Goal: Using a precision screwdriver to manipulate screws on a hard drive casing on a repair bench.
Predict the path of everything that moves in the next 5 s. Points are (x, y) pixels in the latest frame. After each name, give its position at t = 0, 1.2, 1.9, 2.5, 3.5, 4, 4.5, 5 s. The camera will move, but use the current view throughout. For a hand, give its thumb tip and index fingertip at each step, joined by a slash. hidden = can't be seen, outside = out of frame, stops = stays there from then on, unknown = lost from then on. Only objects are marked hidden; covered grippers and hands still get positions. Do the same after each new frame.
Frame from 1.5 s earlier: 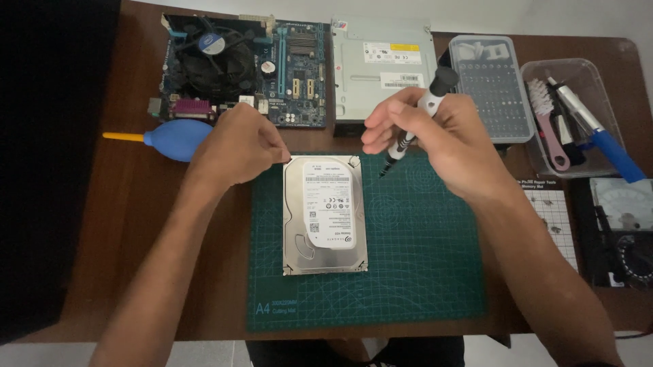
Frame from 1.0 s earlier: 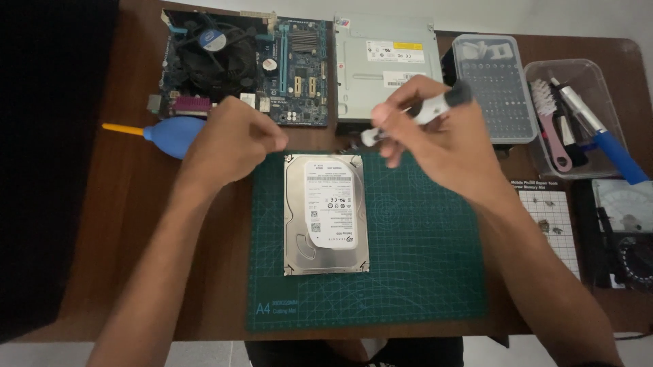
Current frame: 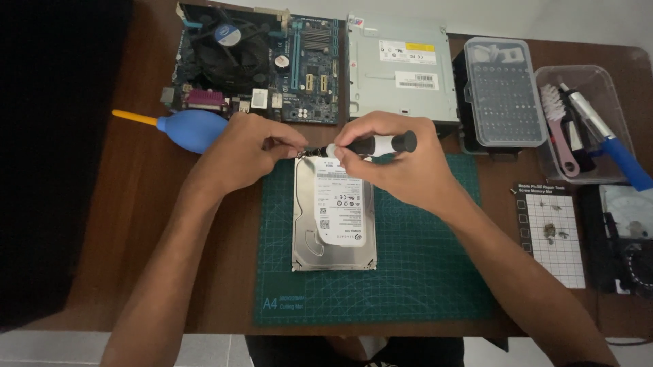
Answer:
black and white precision screwdriver: (363, 147) (318, 96) (313, 97) (317, 95) (311, 96) (314, 98) (314, 110) (292, 100)
left hand: (296, 150)/(310, 150) (339, 99)/(321, 75) (329, 100)/(327, 71) (322, 89)/(342, 66) (336, 96)/(295, 78) (307, 98)/(324, 103) (325, 123)/(326, 101) (314, 116)/(280, 97)
right hand: (339, 152)/(338, 147) (315, 112)/(338, 136) (294, 132)/(322, 124) (298, 134)/(293, 101) (283, 117)/(302, 114) (295, 142)/(318, 139) (277, 153)/(277, 107) (280, 154)/(290, 132)

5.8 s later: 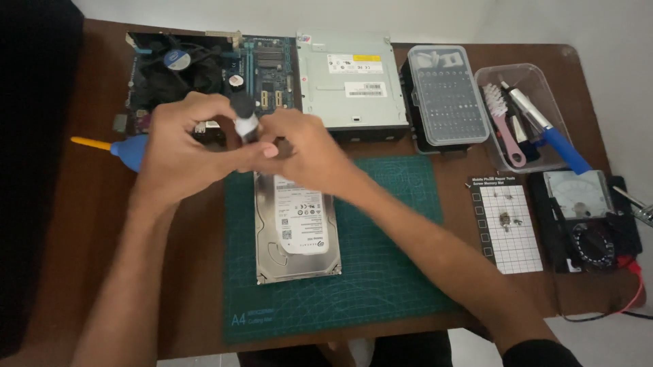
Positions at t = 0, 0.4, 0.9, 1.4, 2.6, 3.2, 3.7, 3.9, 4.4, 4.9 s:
black and white precision screwdriver: (247, 126) (238, 118) (192, 95) (220, 102) (235, 109) (236, 117) (249, 122) (252, 122) (254, 123) (308, 135)
left hand: (279, 149)/(250, 146) (259, 129)/(258, 117) (197, 87)/(211, 86) (223, 100)/(239, 95) (255, 109)/(236, 136) (259, 123)/(243, 154) (270, 129)/(235, 161) (270, 132)/(251, 157) (276, 132)/(233, 163) (318, 160)/(311, 125)
right hand: (250, 159)/(268, 153) (238, 167)/(261, 149) (356, 162)/(356, 166) (496, 188)/(491, 185) (267, 247)/(269, 256) (286, 231)/(289, 241) (296, 227)/(297, 245) (296, 229)/(301, 245) (299, 233)/(295, 238) (287, 165)/(295, 135)

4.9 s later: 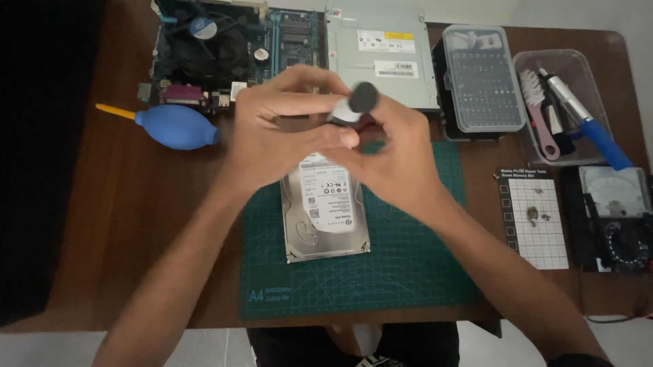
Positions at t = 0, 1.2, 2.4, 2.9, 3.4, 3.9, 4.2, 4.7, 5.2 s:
black and white precision screwdriver: (345, 112) (371, 173) (358, 170) (336, 176) (344, 180) (337, 170) (333, 168) (343, 174) (323, 182)
left hand: (354, 139)/(350, 100) (324, 210)/(342, 163) (325, 210)/(344, 157) (325, 213)/(344, 154) (325, 208)/(344, 157) (323, 210)/(340, 150) (324, 210)/(337, 150) (327, 217)/(335, 175) (324, 211)/(344, 157)
right hand: (319, 143)/(330, 112) (350, 207)/(343, 193) (334, 204)/(333, 187) (311, 220)/(318, 161) (311, 208)/(322, 195) (318, 210)/(316, 175) (308, 210)/(300, 169) (319, 212)/(319, 192) (322, 213)/(312, 200)

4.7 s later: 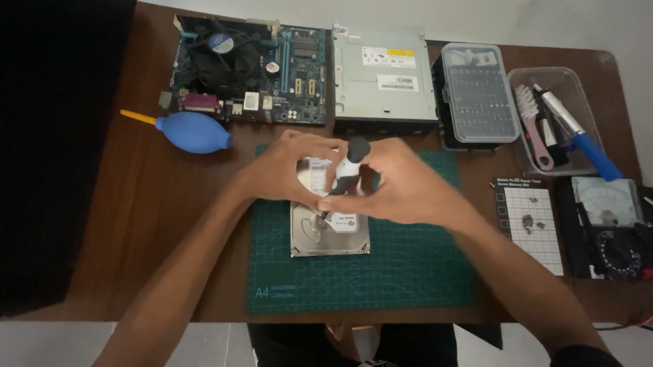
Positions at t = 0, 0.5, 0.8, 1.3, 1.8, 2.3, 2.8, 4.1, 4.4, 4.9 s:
black and white precision screwdriver: (345, 175) (327, 183) (342, 181) (340, 189) (327, 188) (336, 182) (350, 188) (350, 205) stops
left hand: (329, 217)/(338, 179) (327, 211)/(346, 162) (325, 213)/(336, 160) (329, 220)/(348, 165) (325, 217)/(342, 152) (330, 215)/(351, 157) (335, 221)/(353, 159) stops
right hand: (323, 210)/(323, 191) (325, 211)/(316, 198) (309, 211)/(313, 180) (326, 218)/(317, 203) (329, 216)/(305, 167) (315, 234)/(316, 187) (316, 221)/(330, 202) (318, 210)/(349, 207) stops

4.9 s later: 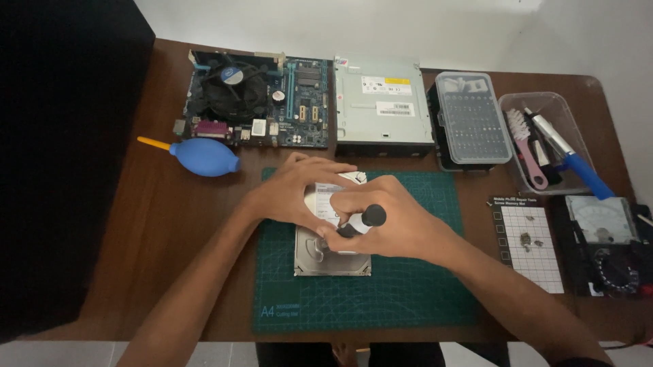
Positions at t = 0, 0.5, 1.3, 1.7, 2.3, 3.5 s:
black and white precision screwdriver: (355, 225) (356, 227) (360, 222) (360, 220) (353, 212) (338, 214)
left hand: (336, 243)/(359, 182) (337, 237)/(358, 184) (324, 239)/(327, 222) stops
right hand: (321, 227)/(354, 229) (324, 227)/(353, 230) (324, 224)/(359, 228) (327, 223)/(359, 227) (312, 234)/(317, 213) (328, 243)/(325, 227)

